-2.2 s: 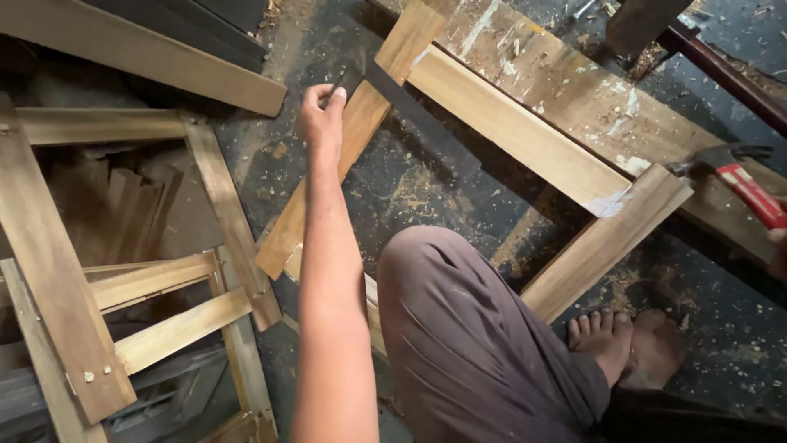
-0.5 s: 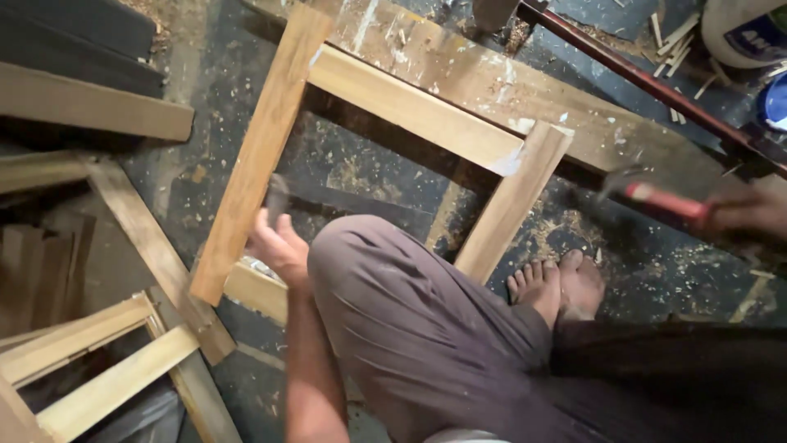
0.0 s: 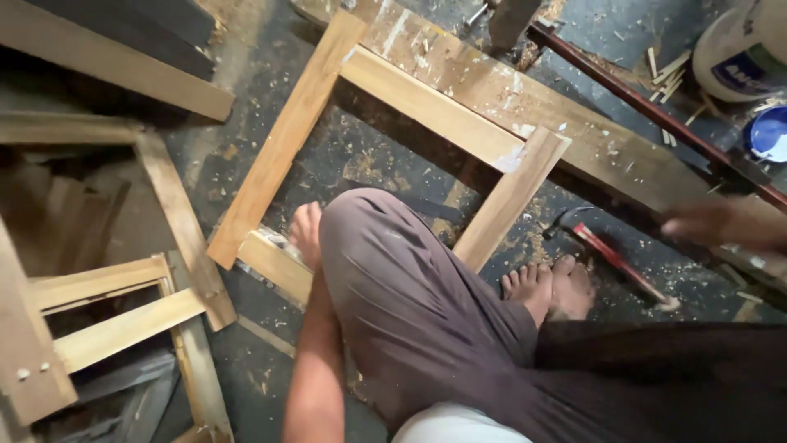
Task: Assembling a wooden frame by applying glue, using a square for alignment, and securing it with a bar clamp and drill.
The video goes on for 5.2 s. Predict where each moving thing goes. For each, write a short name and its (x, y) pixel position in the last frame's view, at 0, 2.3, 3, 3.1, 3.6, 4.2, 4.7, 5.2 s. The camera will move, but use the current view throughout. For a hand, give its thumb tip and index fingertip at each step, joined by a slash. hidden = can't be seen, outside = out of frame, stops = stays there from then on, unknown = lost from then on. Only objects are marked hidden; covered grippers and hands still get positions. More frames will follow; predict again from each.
glued wooden frame: (430, 108) (374, 53) outside (406, 17) outside (344, 125) (367, 203) (377, 183)
dark metal try square: (406, 203) (366, 212) stops
left hand: (324, 217)/(309, 204) (333, 90)/(304, 80) (354, 66)/(327, 58) (360, 68)/(340, 61) (253, 79)/(209, 77) (167, 28)/outside (294, 172)/(260, 131) (319, 158)/(289, 133)

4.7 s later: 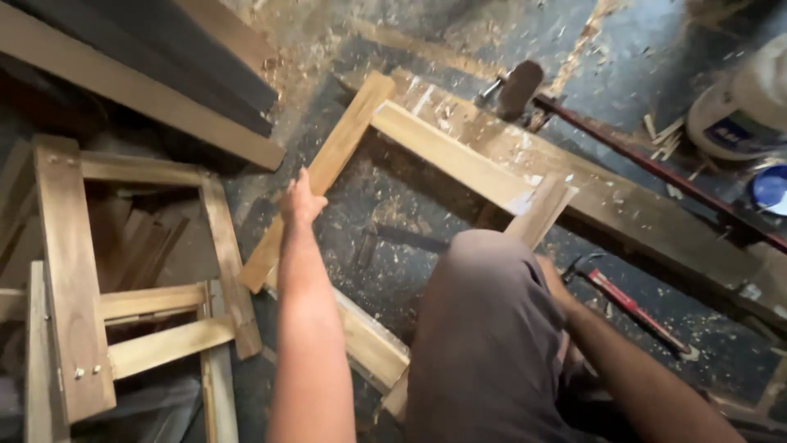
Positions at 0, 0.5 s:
glued wooden frame: (387, 234) (398, 216)
left hand: (323, 203)/(298, 165) (347, 191)/(324, 167)

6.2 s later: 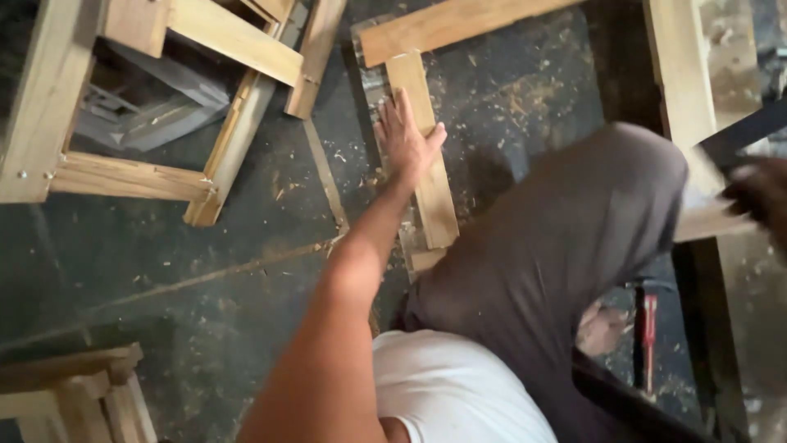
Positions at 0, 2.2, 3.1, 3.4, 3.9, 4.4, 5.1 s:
glued wooden frame: (547, 123) (547, 123) (547, 123) (547, 123) (547, 123) (516, 151) (534, 158)
dark metal try square: (742, 135) (430, 204) (430, 202) (440, 188) (466, 172) (499, 126) (499, 126)
right hand: (714, 177)/(707, 185) (461, 270)/(450, 258) (462, 270)/(453, 259) (466, 253)/(459, 239) (483, 220)/(479, 213) (668, 191)/(671, 180) (697, 274)/(705, 275)

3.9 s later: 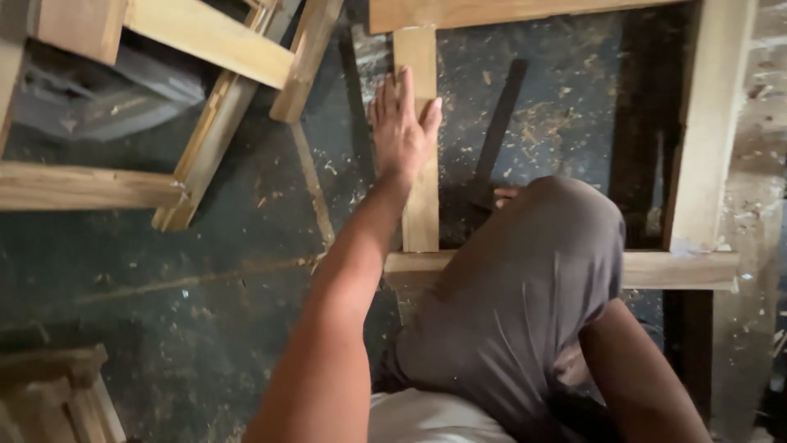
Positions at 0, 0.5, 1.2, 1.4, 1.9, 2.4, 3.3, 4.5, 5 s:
glued wooden frame: (559, 138) (554, 122) (567, 124) (573, 125) (560, 124) (565, 123) (574, 125) (587, 119) (587, 119)
dark metal try square: (494, 141) (551, 79) stops
left hand: (436, 99)/(403, 64) (453, 92)/(399, 56) (453, 94)/(410, 41) (450, 107)/(405, 56) (445, 116)/(397, 71) (452, 117)/(405, 71) (493, 165)/(479, 162) (472, 135)/(476, 126) (635, 26)/(636, 8)
right hand: (507, 197)/(503, 188) (740, 187)/(748, 175) (744, 277)/(751, 277) (740, 271)/(750, 274) (743, 263)/(755, 267) (750, 262)/(761, 266) outside outside outside/(773, 436)

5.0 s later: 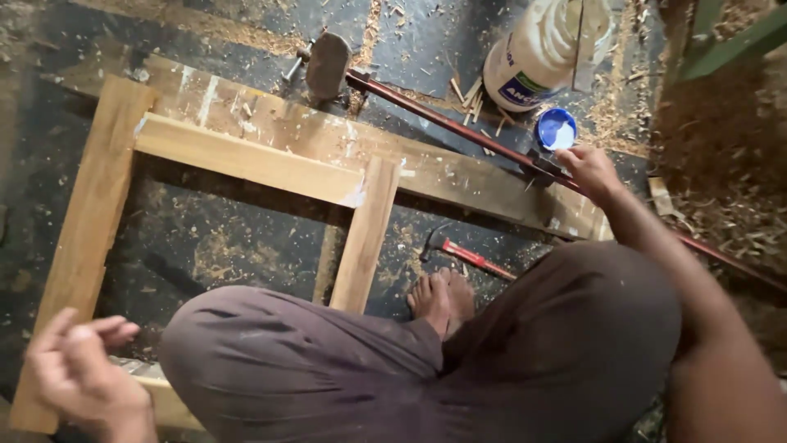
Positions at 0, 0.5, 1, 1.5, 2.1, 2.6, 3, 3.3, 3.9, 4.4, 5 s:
long red bar clamp: (504, 148) (517, 151) (510, 136) (498, 132) (495, 132) (506, 135) (518, 130) (513, 130) (449, 132) (353, 183) (320, 212)
left hand: (88, 334)/(84, 320) (376, 186)/(369, 164) (388, 203)/(377, 205) (435, 269)/(418, 266) (432, 239)/(420, 238) (457, 151)/(454, 152) (484, 93)/(455, 113) (477, 87)/(468, 101) (383, 77)/(362, 106) (211, 139)/(223, 151) (124, 166)/(141, 170)
right hand: (558, 153)/(557, 158) (578, 134)/(573, 141) (558, 167)/(566, 141) (556, 180)/(565, 148) (563, 179)/(566, 141) (584, 185)/(585, 150) (602, 188)/(603, 165) (598, 185)/(606, 174) unknown

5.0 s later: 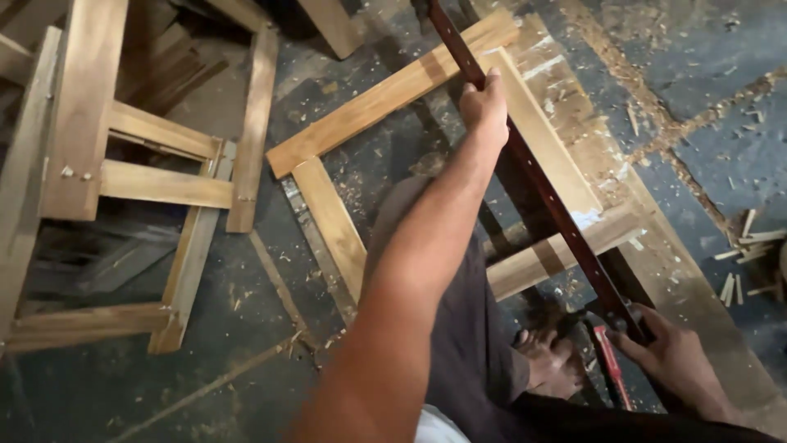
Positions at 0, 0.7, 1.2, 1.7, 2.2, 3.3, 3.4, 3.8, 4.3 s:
long red bar clamp: (553, 203) (551, 232) (558, 234) (557, 243) (554, 242) (544, 234) (541, 234) (550, 242) (545, 224)
left hand: (497, 66)/(491, 78) (496, 116)/(495, 119) (566, 144)/(555, 131) (513, 168)/(511, 166) (519, 165)/(513, 166) (514, 175)/(510, 175) (515, 176)/(511, 176) (520, 175)/(517, 175) (551, 289)/(586, 260)
right hand: (616, 335)/(636, 305) (607, 343)/(629, 316) (623, 327)/(621, 311) (623, 335)/(606, 350) (607, 302)/(587, 326) (603, 305)/(591, 328) (599, 308)/(589, 331) (606, 312)/(593, 336) (650, 308)/(646, 295)

